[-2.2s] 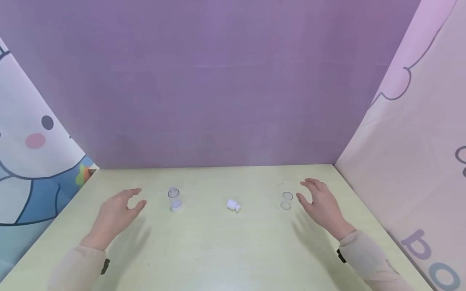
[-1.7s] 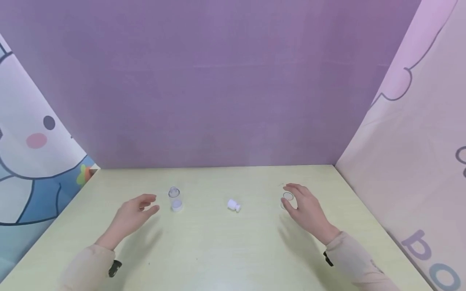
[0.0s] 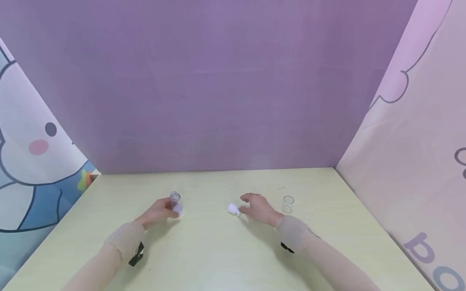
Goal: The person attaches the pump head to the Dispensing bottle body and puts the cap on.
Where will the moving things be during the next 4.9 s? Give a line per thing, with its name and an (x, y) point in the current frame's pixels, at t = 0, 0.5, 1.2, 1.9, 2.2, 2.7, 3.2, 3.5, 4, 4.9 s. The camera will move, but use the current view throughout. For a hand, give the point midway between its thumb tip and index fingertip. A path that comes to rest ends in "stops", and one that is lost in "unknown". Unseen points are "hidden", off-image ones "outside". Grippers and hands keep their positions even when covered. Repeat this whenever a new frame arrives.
clear bottle body with white base: (176, 204) (177, 203) (176, 204) (177, 203) (179, 202) (184, 199) (192, 201) (196, 202) (200, 205) (208, 207)
white pump head: (234, 209) (234, 208) (233, 209) (233, 210) (235, 208) (242, 206) (246, 206) (248, 205) (249, 205) (247, 199)
left hand: (176, 209) (178, 209) (177, 210) (177, 210) (179, 207) (185, 204) (191, 207) (195, 208) (198, 209) (204, 211)
right hand: (238, 204) (231, 211) (230, 212) (230, 212) (232, 209) (238, 206) (242, 207) (244, 206) (245, 206) (243, 200)

